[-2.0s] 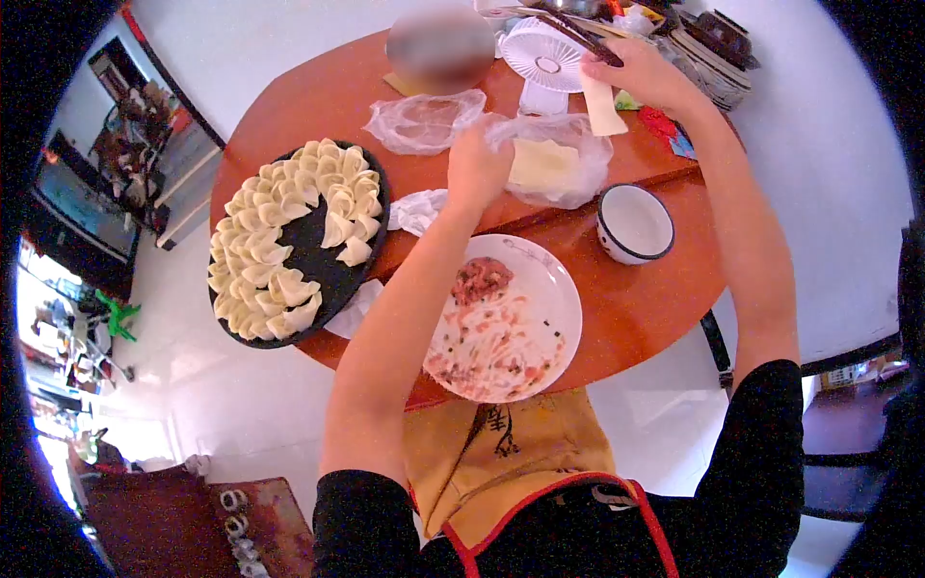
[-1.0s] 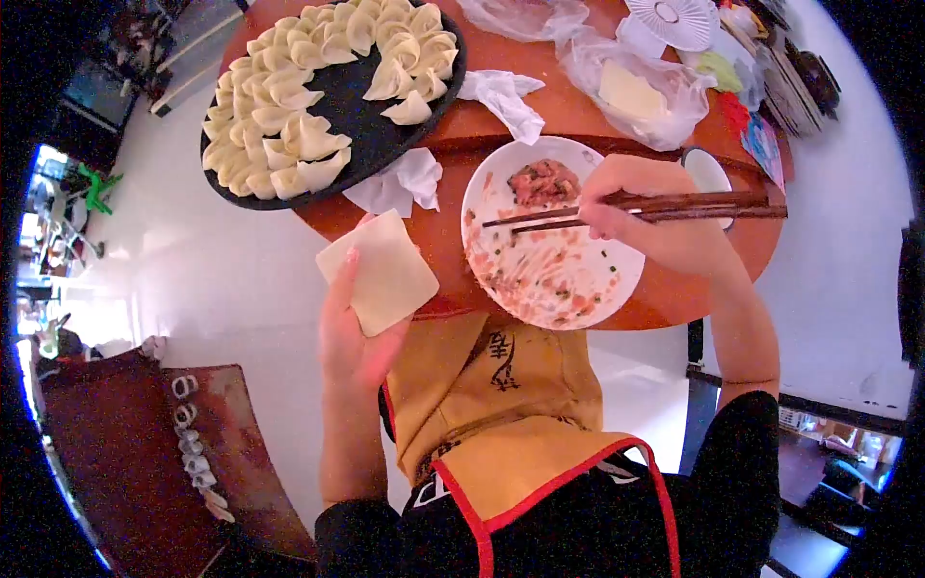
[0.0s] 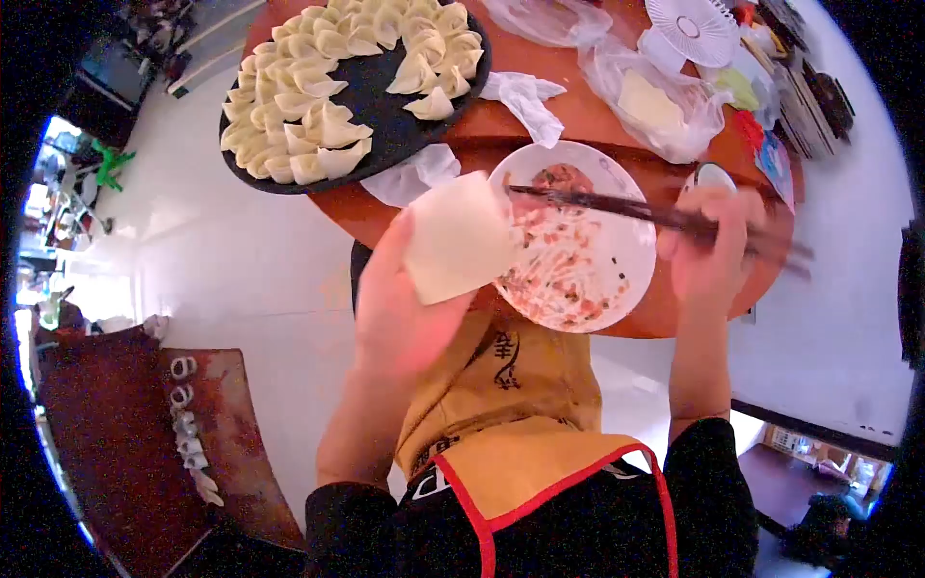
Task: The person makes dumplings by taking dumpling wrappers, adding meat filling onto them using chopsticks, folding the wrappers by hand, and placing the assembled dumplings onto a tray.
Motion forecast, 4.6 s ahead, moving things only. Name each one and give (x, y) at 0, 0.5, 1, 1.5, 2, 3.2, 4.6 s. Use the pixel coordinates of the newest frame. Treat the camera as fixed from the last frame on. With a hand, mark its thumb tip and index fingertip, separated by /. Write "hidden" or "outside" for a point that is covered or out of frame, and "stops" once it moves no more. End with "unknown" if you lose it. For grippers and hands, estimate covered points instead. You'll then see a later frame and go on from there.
dark wooden chopsticks: (662, 218) (677, 296) (661, 284) (636, 227) (767, 246) (681, 175) (685, 89)
square dumpling wrapper: (460, 237) (495, 187) (578, 213) (614, 209) (642, 207) (599, 100) (357, 65)
left hand: (406, 213)/(456, 188) (451, 158)/(503, 138) (564, 200)/(603, 180) (647, 256)/(655, 257) (661, 199)/(675, 202) (610, 106)/(619, 75) (346, 50)/(341, 48)
right hand: (731, 198)/(706, 211) (727, 385)/(721, 322) (646, 260)/(625, 234) (644, 240)/(644, 217) (752, 236)/(753, 225) (636, 196)/(648, 174) (669, 77)/(676, 75)

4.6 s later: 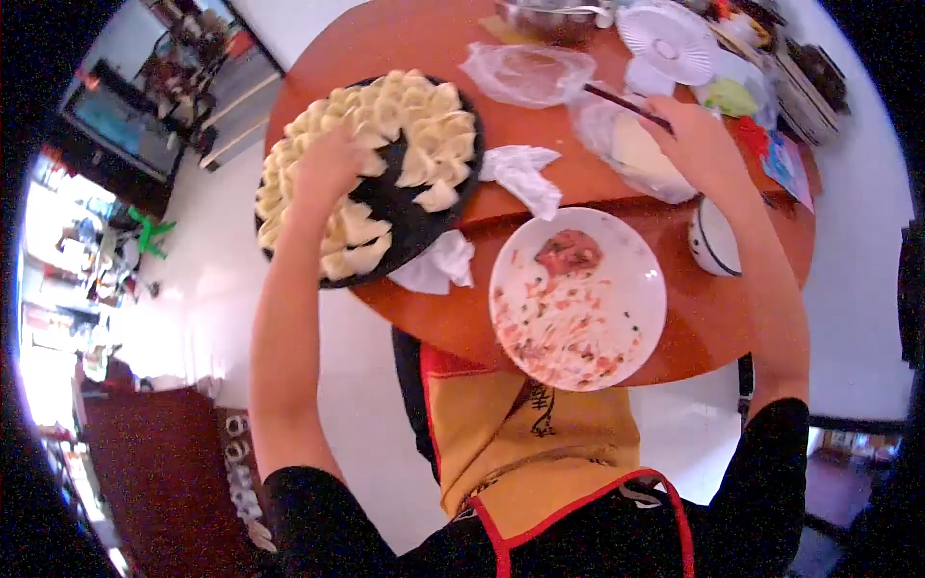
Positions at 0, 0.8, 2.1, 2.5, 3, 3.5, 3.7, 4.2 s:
dark wooden chopsticks: (668, 127) (683, 88) (669, 241) (647, 220) (644, 263) (656, 317) (632, 361) (749, 356)
square dumpling wrapper: (636, 147) (648, 137) (439, 329) (433, 328) (471, 320) (514, 311) (521, 307) (508, 292)
left hand: (353, 147)/(349, 144) (383, 135)/(373, 112) (384, 337)/(416, 302) (382, 336)/(411, 301) unknown
right hand: (649, 120)/(656, 114) (665, 103)/(670, 103) (627, 237)/(627, 241) (626, 198)/(629, 216) (633, 236)/(632, 254) (715, 289)/(703, 301) (639, 416)/(646, 372) (762, 397)/(756, 346)

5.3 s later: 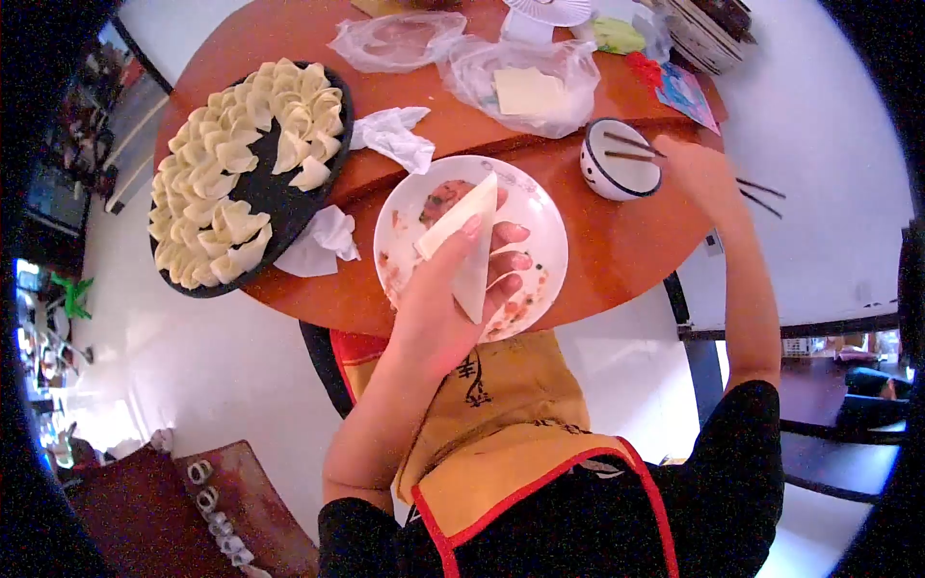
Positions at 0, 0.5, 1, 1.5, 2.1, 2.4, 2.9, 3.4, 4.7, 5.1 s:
dark wooden chopsticks: (694, 171) (701, 175) (572, 140) (460, 238) (461, 226) (413, 206) (542, 82) (560, 102) (566, 67) (585, 62)
square dumpling wrapper: (465, 238) (451, 221) (438, 219) (418, 180) (432, 196) (386, 181) (232, 184) hidden (232, 177) (232, 177)
square dumpling wrapper: hidden hidden hidden hidden hidden hidden hidden (511, 85) (514, 114) (520, 71)
left hand: (469, 228)/(496, 202) (458, 210)/(473, 185) (443, 215)/(460, 178) (407, 187)/(406, 150) (443, 221)/(428, 178) (390, 214)/(373, 176) (220, 172)/(218, 176) (261, 178)/(253, 157) (464, 58)/(506, 32) (485, 41)/(513, 16)
right hand: (664, 156)/(674, 157) (685, 171)/(681, 158) (576, 167)/(579, 148) (471, 216)/(467, 183) (480, 202)/(473, 183) (444, 196)/(434, 176) (534, 91)/(538, 75) (520, 110)/(526, 96) (518, 37)/(505, 73) (530, 43)/(524, 78)

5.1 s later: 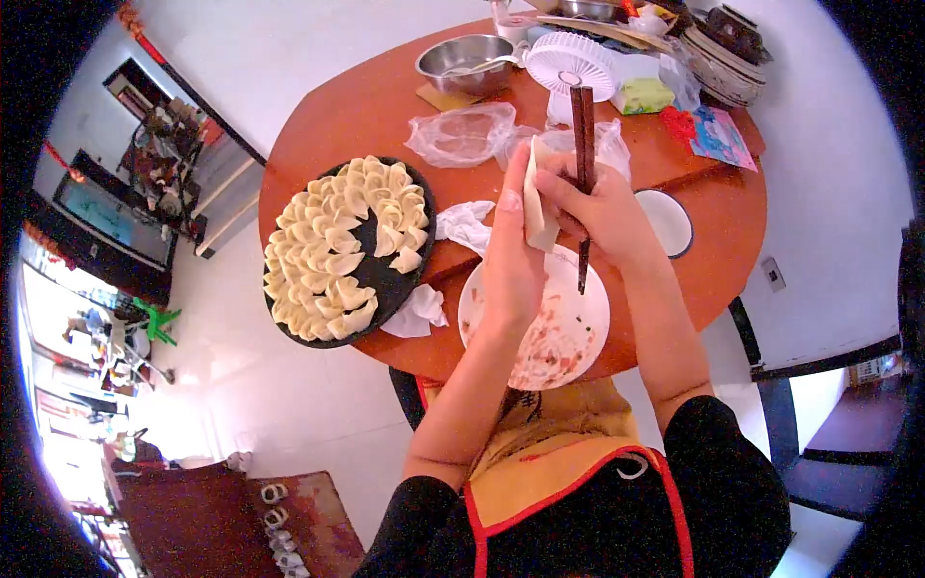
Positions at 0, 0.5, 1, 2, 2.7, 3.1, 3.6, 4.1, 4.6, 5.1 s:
dark wooden chopsticks: (584, 181) (604, 191) (634, 187) (633, 214) (618, 211) (610, 215) (612, 216) (614, 209) (596, 216) (607, 200)
square dumpling wrapper: (538, 199) (526, 216) (535, 208) (560, 227) (553, 228) (548, 238) (550, 248) (551, 247) (540, 237) (542, 255)
left hand: (508, 190)/(529, 151) (520, 205)/(514, 182) (510, 214)/(502, 199) (542, 239)/(547, 204) (537, 249)/(538, 201) (533, 235)/(528, 203) (531, 234)/(521, 206) (534, 235)/(519, 205) (535, 231)/(515, 197) (532, 236)/(525, 203)
right hand: (541, 177)/(544, 200) (559, 206)/(560, 204) (583, 190)/(598, 182) (572, 212)/(567, 205) (558, 222)/(563, 201) (551, 226)/(550, 202) (554, 226)/(552, 212) (553, 223)/(552, 211) (546, 239)/(544, 208) (560, 211)/(547, 183)

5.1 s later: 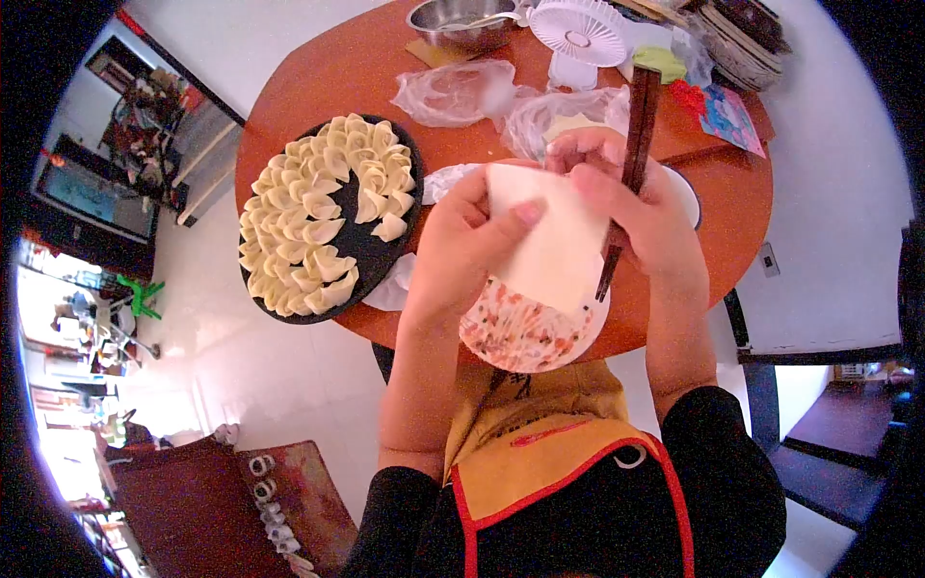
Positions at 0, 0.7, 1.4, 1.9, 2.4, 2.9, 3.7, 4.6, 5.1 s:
dark wooden chopsticks: (630, 176) (616, 167) (605, 177) (575, 170) (537, 184) (601, 61) (609, 224) (570, 200) (552, 225)
square dumpling wrapper: (549, 234) (542, 206) (534, 209) (525, 205) (503, 218) (438, 232) (397, 306) (408, 344) (403, 339)
square dumpling wrapper: hidden hidden hidden hidden hidden (578, 127) (569, 146) stops
left hand: (538, 211)/(529, 171) (524, 206)/(511, 185) (523, 212)/(515, 196) (522, 211)/(513, 198) (505, 206)/(507, 192) (424, 215)/(430, 209) (363, 306)/(386, 274) (377, 352)/(395, 322) (363, 345)/(386, 313)
right hand: (575, 184)/(560, 150) (550, 197)/(553, 193) (549, 207)/(551, 198) (536, 195)/(543, 183) (532, 199)/(537, 176) (578, 75)/(584, 64) (586, 193)/(586, 222) (551, 180)/(559, 197) (548, 195)/(549, 210)

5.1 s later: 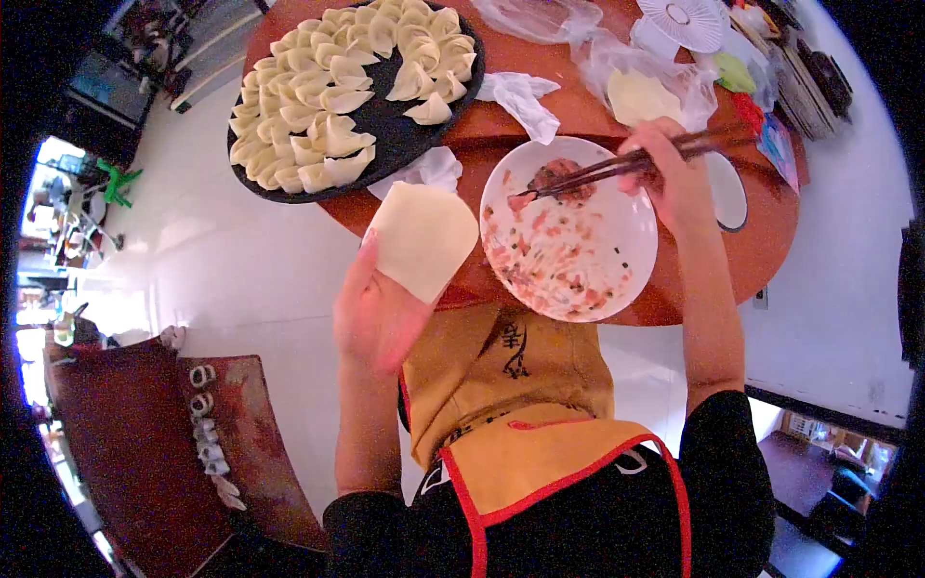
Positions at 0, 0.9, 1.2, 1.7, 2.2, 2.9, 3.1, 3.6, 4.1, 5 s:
dark wooden chopsticks: (636, 160) (756, 246) (676, 276) (651, 222) (699, 230) (681, 171) (701, 164) (767, 220) (786, 231) (633, 189)
square dumpling wrapper: (422, 240) (527, 183) (582, 213) (631, 211) (623, 210) (596, 254) (602, 248) (609, 215) (605, 187) (582, 124)
left hand: (368, 236)/(408, 203) (479, 158)/(526, 142) (567, 208)/(596, 177) (643, 239)/(657, 223) (635, 223)/(642, 203) (566, 264)/(631, 214) (599, 258)/(614, 225) (620, 200)/(636, 190) (619, 177)/(628, 169) (601, 126)/(614, 95)
right hand: (643, 127)/(636, 145) (758, 285)/(741, 224) (658, 257)/(638, 232) (651, 225)/(648, 196) (667, 238)/(685, 191) (648, 254)/(656, 228) (662, 213)/(665, 206) (746, 204)/(753, 198) (773, 223)/(772, 207) (604, 207)/(610, 187)

